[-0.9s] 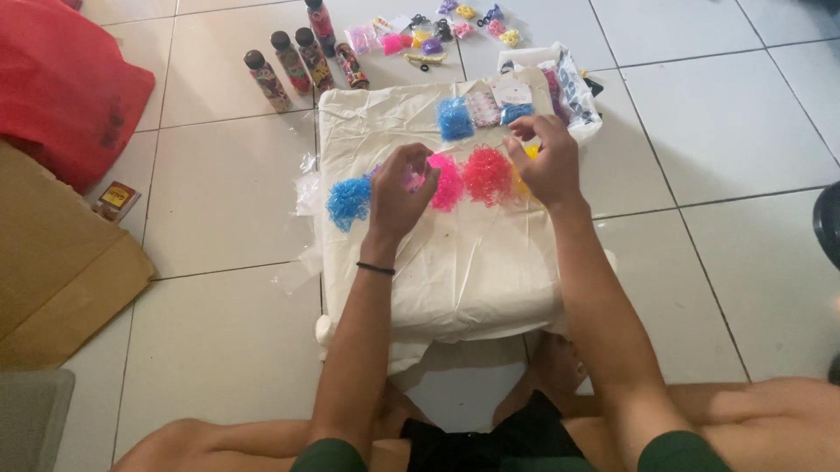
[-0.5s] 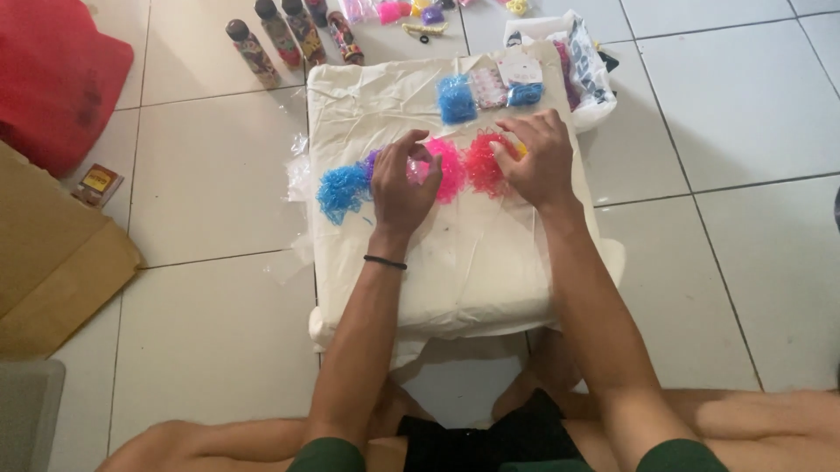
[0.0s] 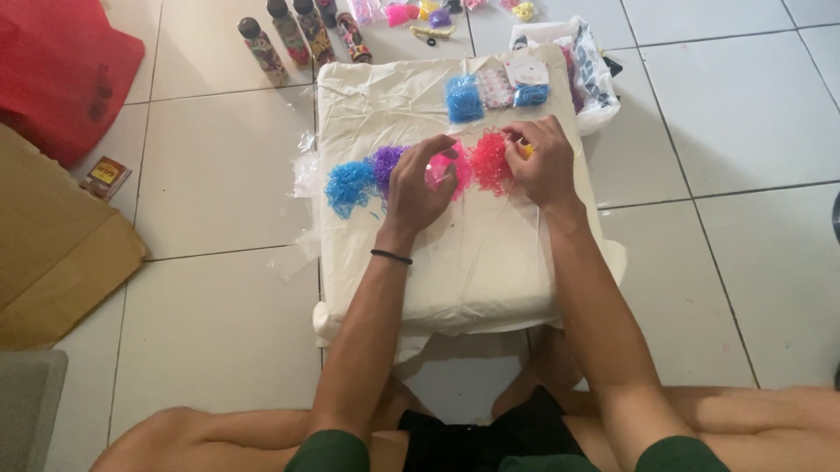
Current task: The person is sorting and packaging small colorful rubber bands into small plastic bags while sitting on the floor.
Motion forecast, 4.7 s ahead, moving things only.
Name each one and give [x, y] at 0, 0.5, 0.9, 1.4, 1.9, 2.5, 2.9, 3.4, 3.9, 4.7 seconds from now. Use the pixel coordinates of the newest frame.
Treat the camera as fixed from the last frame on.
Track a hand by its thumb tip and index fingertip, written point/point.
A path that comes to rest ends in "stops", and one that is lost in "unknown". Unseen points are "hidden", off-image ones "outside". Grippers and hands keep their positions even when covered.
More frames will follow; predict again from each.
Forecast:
small red rubber band: hidden [501, 134] [465, 159] [459, 163] [461, 166] [465, 170] [467, 173] [471, 174] [479, 171] [478, 176]
left hand: [452, 166]/[454, 139] [463, 170]/[461, 139] [472, 181]/[466, 147] [463, 179]/[456, 152] [462, 180]/[456, 162] [464, 183]/[461, 166] [473, 187]/[470, 165] [478, 188]/[474, 158] [483, 191]/[476, 159] [485, 193]/[480, 160]
right hand: [506, 144]/[503, 131] [500, 139]/[511, 121] [472, 163]/[473, 149] [505, 139]/[509, 133] [528, 137]/[532, 135] [527, 141]/[532, 146] [512, 142]/[518, 146] [519, 140]/[522, 140] [503, 154]/[507, 142] [507, 148]/[513, 149]

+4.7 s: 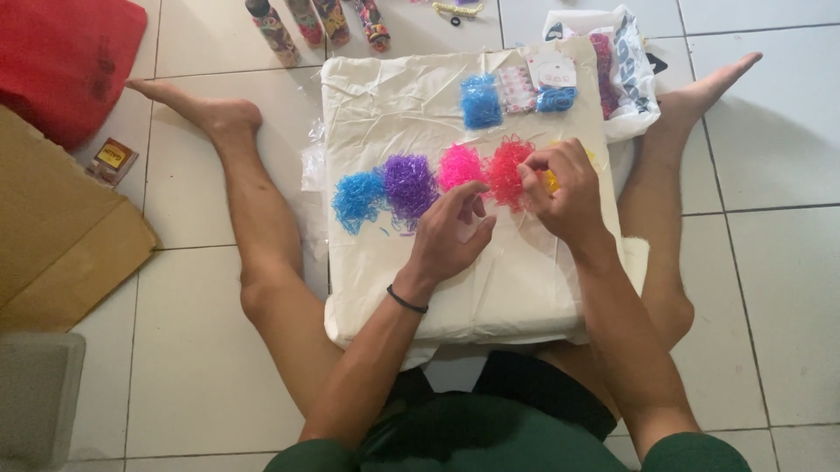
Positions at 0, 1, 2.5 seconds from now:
small red rubber band: [521, 165] [514, 185] [495, 210]
right hand: [518, 167]/[525, 166] [510, 188]/[514, 184] [497, 210]/[499, 207]

